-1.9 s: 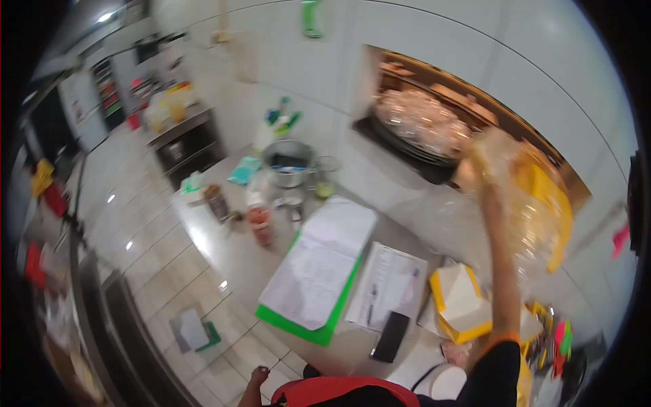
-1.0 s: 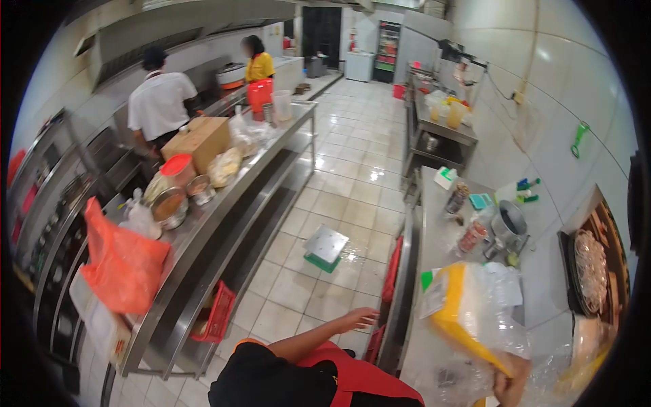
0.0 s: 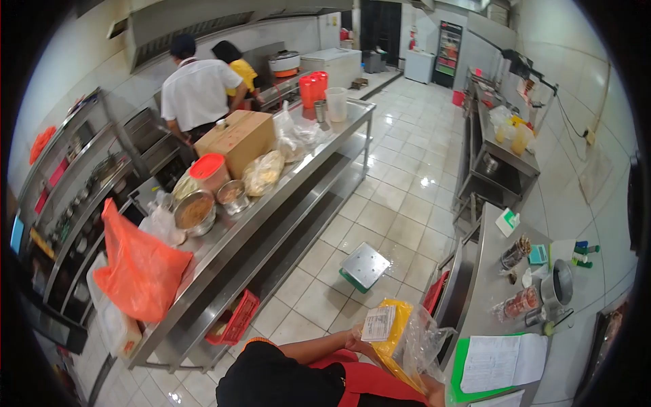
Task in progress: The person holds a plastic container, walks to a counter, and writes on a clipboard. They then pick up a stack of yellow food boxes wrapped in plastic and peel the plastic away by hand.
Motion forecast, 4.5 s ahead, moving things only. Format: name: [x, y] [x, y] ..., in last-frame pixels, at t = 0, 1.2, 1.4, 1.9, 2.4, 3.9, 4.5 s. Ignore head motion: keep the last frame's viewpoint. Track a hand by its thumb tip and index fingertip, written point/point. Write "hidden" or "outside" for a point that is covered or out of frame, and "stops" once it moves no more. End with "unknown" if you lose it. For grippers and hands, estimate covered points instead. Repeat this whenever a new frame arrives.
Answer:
small plastic-bagged pack of yellow boxes: [402, 341] [505, 353] [500, 358] stops
left hand: [377, 325]/[394, 329] [496, 347]/[513, 339] [487, 355]/[505, 347] [491, 369]/[507, 360] outside [457, 362]/[471, 360] outside
right hand: [413, 385]/[415, 378] [487, 377]/[498, 380] outside unknown

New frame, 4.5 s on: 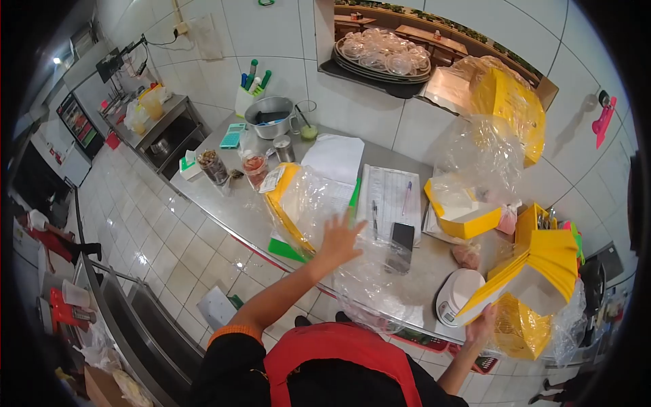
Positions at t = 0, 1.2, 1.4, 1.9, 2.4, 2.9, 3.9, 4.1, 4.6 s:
small plastic-bagged pack of yellow boxes: [303, 207] [356, 211] [352, 213] [346, 208] [345, 217] [345, 236] [337, 244] [333, 242] [326, 249]
loose stack of yellow food boxes: [529, 275] [528, 287] [522, 300] [499, 287] [411, 250] [468, 245] [468, 353] [413, 308] [359, 272]
left hand: [360, 243]/[362, 225] [321, 207]/[328, 203] [317, 206]/[324, 194] [383, 241]/[384, 236] [360, 296]/[352, 269] [319, 307]/[309, 289] [322, 299]/[347, 289] [318, 295]/[339, 280] [361, 319]/[376, 290]
right hand: [491, 304]/[493, 287] [502, 300]/[497, 282] [504, 295]/[496, 272] [490, 266]/[474, 254] [445, 240]/[428, 236] [428, 245]/[411, 243] [430, 321]/[406, 328] [381, 303]/[361, 301] [382, 271]/[380, 265]

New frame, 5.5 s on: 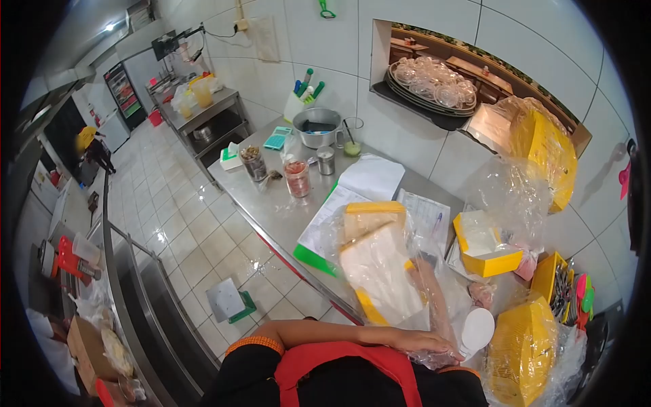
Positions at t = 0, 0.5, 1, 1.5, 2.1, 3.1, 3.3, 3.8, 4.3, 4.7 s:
small plastic-bagged pack of yellow boxes: [374, 232] [378, 227] [386, 247] [361, 259] [362, 252] [321, 231] [338, 230] stops
loose stack of yellow food boxes: [381, 277] [384, 266] [377, 271] [362, 273] [373, 257] [329, 236] stops
left hand: [447, 348]/[457, 361] [377, 276]/[398, 276] [367, 207]/[378, 194] [330, 229]/[334, 209] [331, 252]/[326, 218] [276, 223]/[271, 208] [278, 211]/[274, 197] [485, 311]/[496, 301] [520, 312]/[522, 302] [506, 362]/[524, 338]
right hand: [407, 263]/[406, 258] [404, 270]/[409, 262] [398, 260]/[403, 260] [387, 251]/[389, 250] [356, 232]/[361, 228] [406, 272]/[405, 269] [431, 298]/[435, 291] [536, 397]/[541, 399] [534, 403]/[532, 401] [538, 396]/[535, 389]

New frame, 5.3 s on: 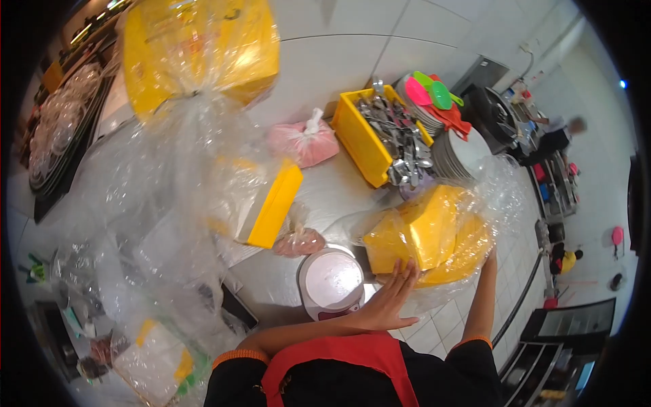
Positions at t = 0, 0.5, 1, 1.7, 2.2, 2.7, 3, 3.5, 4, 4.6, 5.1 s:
large plastic-wrapped stack of yellow boxes: [427, 236] [408, 224] [402, 221] [398, 218] [408, 221] stops
left hand: [416, 317]/[416, 265] [373, 227]/[359, 204] [464, 262]/[476, 237] [458, 266]/[468, 239] [458, 266]/[467, 239] [459, 260]/[465, 244] [458, 259]/[463, 244] [458, 258]/[465, 242] [458, 259]/[467, 240] [455, 260]/[460, 241] [454, 258]/[461, 240]
right hand: [483, 225]/[475, 219] [477, 238]/[461, 233] [466, 250]/[452, 252] [459, 263]/[446, 267] [479, 259]/[483, 252] [470, 256]/[473, 248] [467, 254]/[483, 244] [465, 251]/[486, 241] [466, 252]/[484, 242] [467, 253]/[486, 242] [467, 247]/[488, 231]

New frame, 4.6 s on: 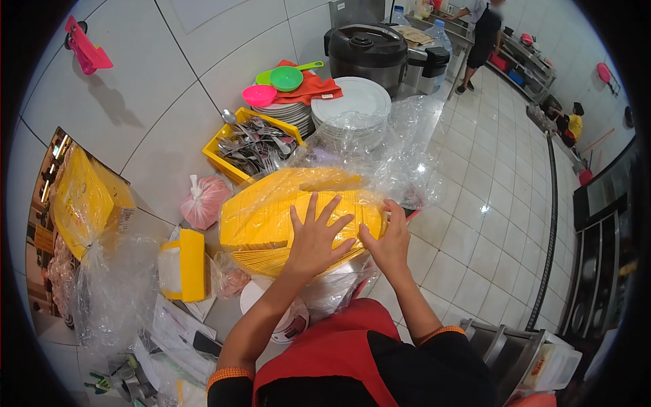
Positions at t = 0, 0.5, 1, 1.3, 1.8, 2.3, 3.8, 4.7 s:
large plastic-wrapped stack of yellow boxes: [300, 222] [293, 222] [285, 226] [282, 230] [284, 233] [295, 224] [311, 213] [301, 215]
open yellow food box with white inside: [182, 266] [182, 266] [182, 266] [182, 266] [182, 266] [178, 297] [193, 264] [193, 264]
left hand: [351, 239]/[350, 214] [351, 238]/[350, 213] [351, 240]/[347, 214] [349, 240]/[347, 217] [330, 251]/[327, 231] [184, 309]/[178, 303] [358, 227]/[361, 213] [350, 230]/[353, 209]
right hand: [365, 223]/[386, 197] [355, 219]/[373, 186] [353, 214]/[367, 176] [352, 209]/[364, 177] [362, 208]/[374, 184] [359, 210]/[373, 188] [390, 212]/[400, 194] [369, 217]/[367, 209]

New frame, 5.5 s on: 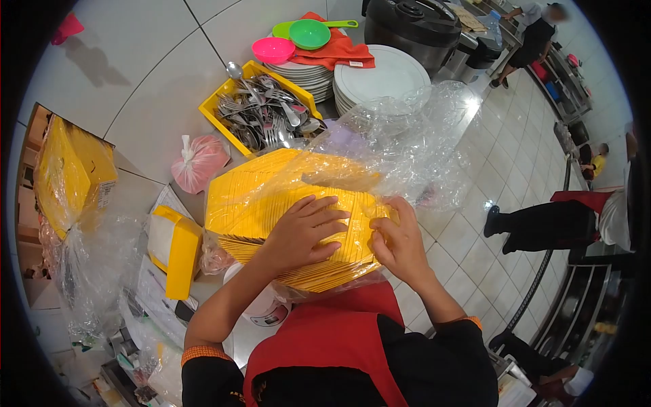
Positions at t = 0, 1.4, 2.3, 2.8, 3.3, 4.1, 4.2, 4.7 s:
left hand: [336, 243]/[343, 227] [319, 238]/[328, 226] [321, 239]/[329, 227] [323, 237]/[328, 227] [327, 238]/[329, 226] [315, 238]/[320, 225] [314, 237]/[318, 225] [310, 234]/[312, 227]
right hand: [377, 234]/[378, 223] [368, 226]/[364, 222] [359, 226]/[338, 210] [359, 227]/[339, 211] [357, 227]/[339, 213] [353, 225]/[345, 219] stops

